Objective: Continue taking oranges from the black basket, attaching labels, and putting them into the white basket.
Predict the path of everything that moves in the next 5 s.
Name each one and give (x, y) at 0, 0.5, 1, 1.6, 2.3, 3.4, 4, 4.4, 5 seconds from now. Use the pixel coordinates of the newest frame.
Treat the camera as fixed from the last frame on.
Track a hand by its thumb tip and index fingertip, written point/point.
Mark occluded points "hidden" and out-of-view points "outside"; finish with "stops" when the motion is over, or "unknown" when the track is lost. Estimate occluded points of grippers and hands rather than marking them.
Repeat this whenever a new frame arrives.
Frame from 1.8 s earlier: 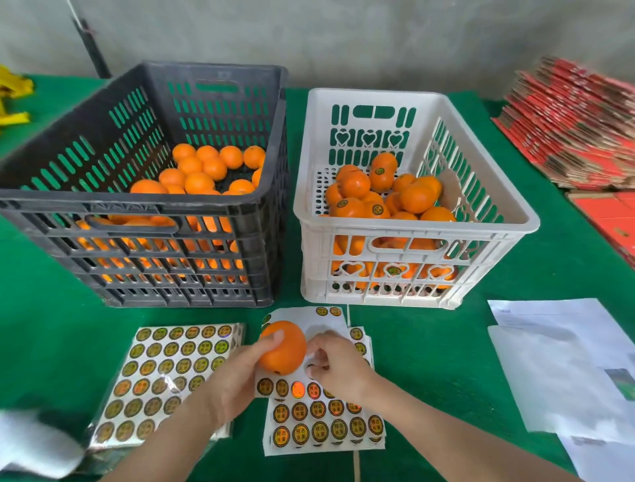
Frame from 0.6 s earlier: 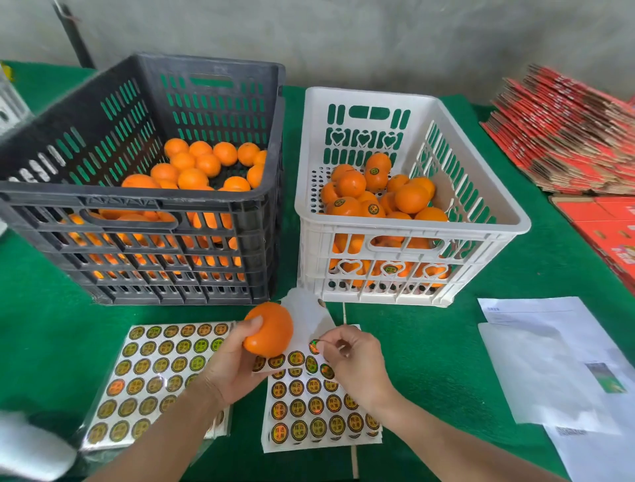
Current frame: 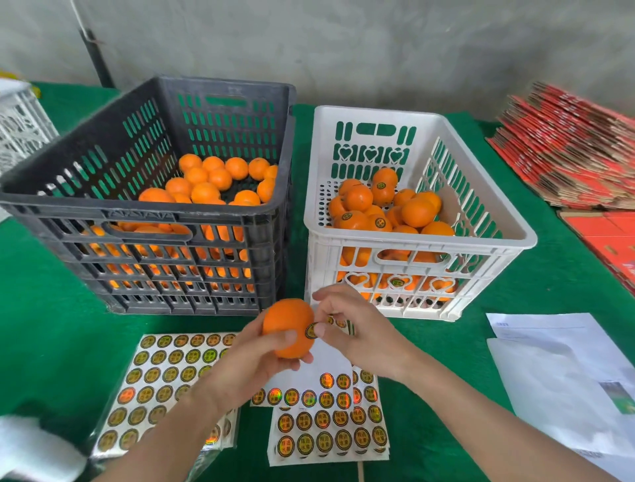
orange: (289, 328) (301, 316) (314, 304) (315, 305) (384, 174) hidden hidden (388, 199) (388, 199)
orange: hidden hidden hidden hidden hidden (220, 224) (267, 155) (310, 272) (273, 336)
round gold sticker: (312, 331) (316, 315) (327, 303) (329, 307) hidden hidden hidden hidden hidden
left hand: (305, 343)/(306, 310) (297, 298)/(317, 298) (313, 283)/(326, 287) (312, 285)/(322, 286) (252, 174)/(246, 170) (153, 160)/(155, 158) (142, 147)/(151, 137) (320, 283)/(313, 245) (291, 332)/(264, 333)
right hand: (311, 324)/(313, 328) (306, 310)/(314, 304) (324, 296)/(330, 300) (320, 297)/(327, 290) (382, 191)/(383, 159) (225, 233)/(232, 226) (276, 175)/(254, 132) (320, 271)/(300, 267) (327, 368)/(311, 362)

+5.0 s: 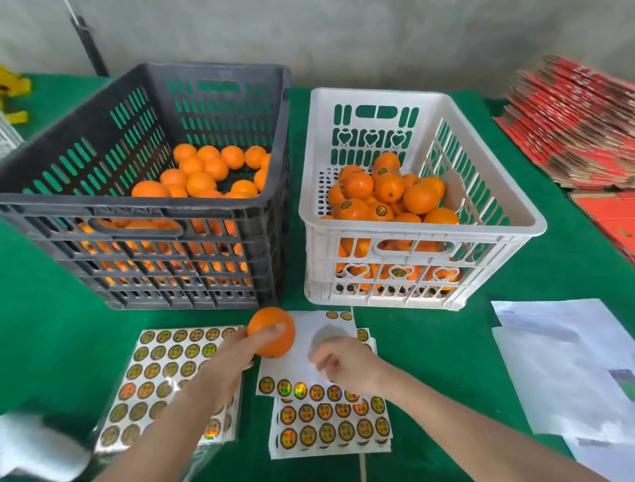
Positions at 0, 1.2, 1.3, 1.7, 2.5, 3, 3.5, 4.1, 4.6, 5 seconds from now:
orange: (271, 332) (281, 350) (281, 353) (286, 343) (293, 320) (351, 125) (332, 172) (330, 173) stops
orange: hidden hidden hidden hidden hidden (242, 204) (242, 204) (236, 201) (168, 118) (267, 188)
partly used sticker sheet: (308, 355) (309, 357) (309, 356) (313, 333) stops
round gold sticker: hidden (305, 367) (316, 354) (305, 352) (310, 332) (362, 125) hidden hidden hidden hidden
left hand: (288, 328)/(262, 327) (298, 350)/(290, 349) (299, 363)/(278, 343) (294, 347)/(302, 322) (297, 305)/(303, 294) (218, 177)/(208, 179) (189, 161)/(198, 150) (190, 170)/(195, 165) (180, 158)/(185, 164) (241, 177)/(256, 180)
right hand: (327, 362)/(311, 356) (309, 363)/(307, 370) (318, 349)/(317, 355) (302, 340)/(306, 346) (277, 349)/(284, 280) (336, 147)/(356, 103) (334, 170)/(346, 146) (233, 207)/(232, 197) (174, 146)/(163, 111) (277, 208)/(271, 163)

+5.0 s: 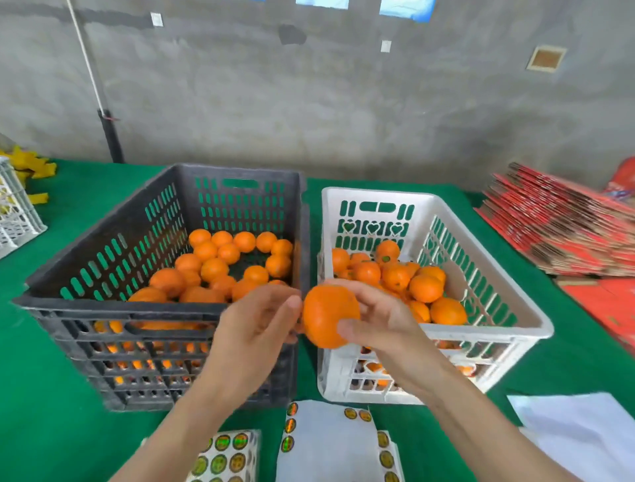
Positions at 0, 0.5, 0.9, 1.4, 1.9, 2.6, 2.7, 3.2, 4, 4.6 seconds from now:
orange: (330, 315) (332, 389) (327, 403) (345, 409) (323, 392) (326, 388) (326, 390) (320, 396) (353, 398) (351, 400)
partly used sticker sheet: (329, 449) (329, 449) (330, 461) (344, 468) (315, 461) (308, 461) (312, 461) (316, 466) (324, 469) (324, 469)
round gold sticker: hidden hidden hidden (410, 478) (393, 440) (385, 447) (389, 446) (394, 448) (381, 409) (376, 413)
left hand: (300, 298)/(308, 297) (350, 404)/(325, 371) (347, 419)/(322, 387) (365, 424)/(357, 386) (347, 404)/(332, 401) (354, 407)/(325, 399) (356, 406)/(323, 398) (344, 413)/(313, 412) (364, 383)/(379, 381) (364, 392)/(370, 383)
right hand: (333, 329)/(323, 284) (348, 417)/(346, 388) (348, 453)/(359, 414) (356, 426)/(351, 418) (384, 442)/(377, 424) (378, 447)/(371, 435) (380, 441)/(372, 433) (385, 445)/(390, 443) (376, 403)/(375, 393) (369, 404)/(382, 391)

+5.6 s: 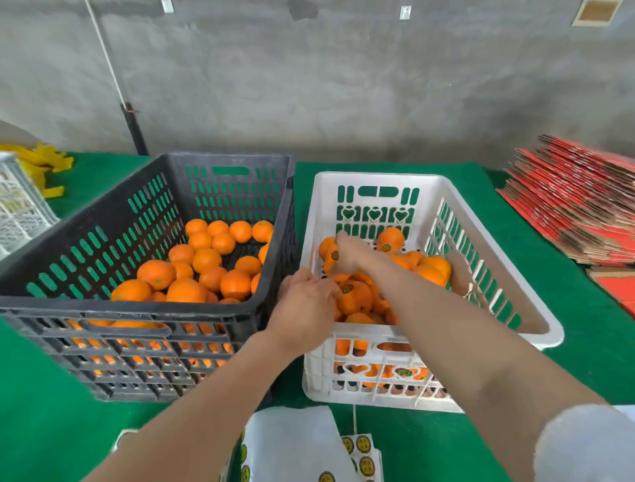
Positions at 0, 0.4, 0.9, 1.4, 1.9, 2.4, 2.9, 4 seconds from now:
orange: (336, 264) hidden hidden hidden hidden (320, 286) stops
orange: (187, 293) (187, 293) (200, 295) (219, 297) (249, 300) (279, 428) (266, 437) (253, 407)
partly used sticker sheet: (296, 455) (296, 455) (296, 455) (296, 455) (296, 455) (296, 455) (296, 479) outside
left hand: (325, 288)/(337, 293) (328, 286)/(329, 266) (174, 258)/(178, 251) (139, 254)/(149, 242) (183, 271)/(189, 263) (304, 456)/(287, 395) (286, 471)/(277, 397) (263, 414)/(256, 386)
right hand: (330, 270)/(339, 246) (330, 239)/(334, 219) (176, 240)/(177, 240) (180, 278)/(169, 266) (254, 340)/(255, 263) (293, 460)/(286, 385) (320, 416)/(320, 404) (323, 449)/(312, 411)

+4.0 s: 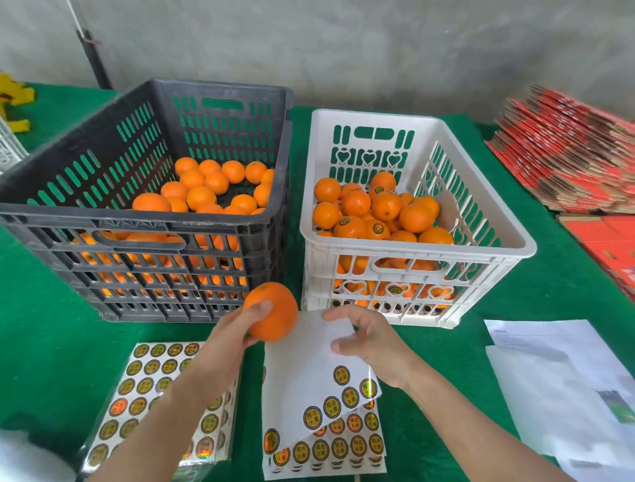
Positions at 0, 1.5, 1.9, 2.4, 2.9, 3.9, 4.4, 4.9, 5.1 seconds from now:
orange: (271, 311) (271, 323) (286, 333) (282, 342) (297, 321) (335, 263) (414, 174) (374, 183) (374, 183)
partly used sticker sheet: (315, 376) (315, 372) (325, 396) (316, 376) (321, 360) stops
round gold sticker: hidden (294, 355) (300, 369) (329, 352) (313, 328) (360, 274) hidden hidden hidden
left hand: (282, 312)/(269, 300) (261, 302)/(283, 317) (281, 305)/(296, 318) (302, 346)/(290, 327) (304, 312)/(316, 309) (317, 219)/(321, 255) (275, 170)/(269, 187) (270, 175)/(270, 195) (186, 175)/(194, 173)
right hand: (330, 348)/(321, 318) (291, 349)/(294, 348) (297, 362)/(305, 367) (330, 354)/(326, 358) (311, 320)/(311, 327) (312, 294)/(339, 229) (400, 185)/(415, 163) (375, 144)/(381, 120) (289, 99)/(289, 83)

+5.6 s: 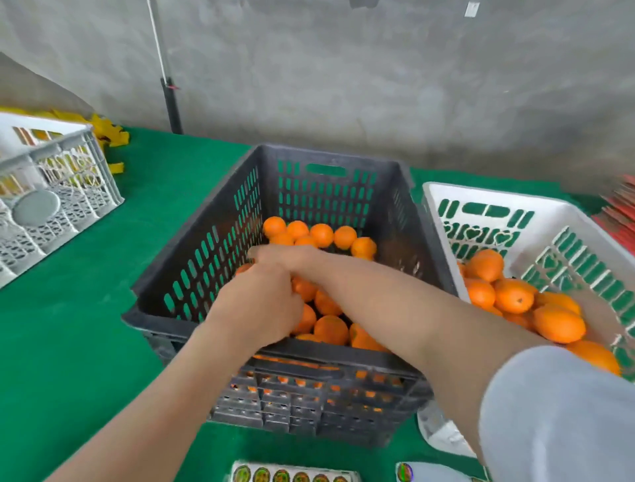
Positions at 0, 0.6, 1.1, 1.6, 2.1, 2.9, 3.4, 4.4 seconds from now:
orange: (276, 258) (297, 236) (455, 336) (372, 465) (367, 453) (404, 470) (409, 477) (450, 479)
partly used sticker sheet: (437, 474) (437, 474) (437, 474) outside outside outside outside outside

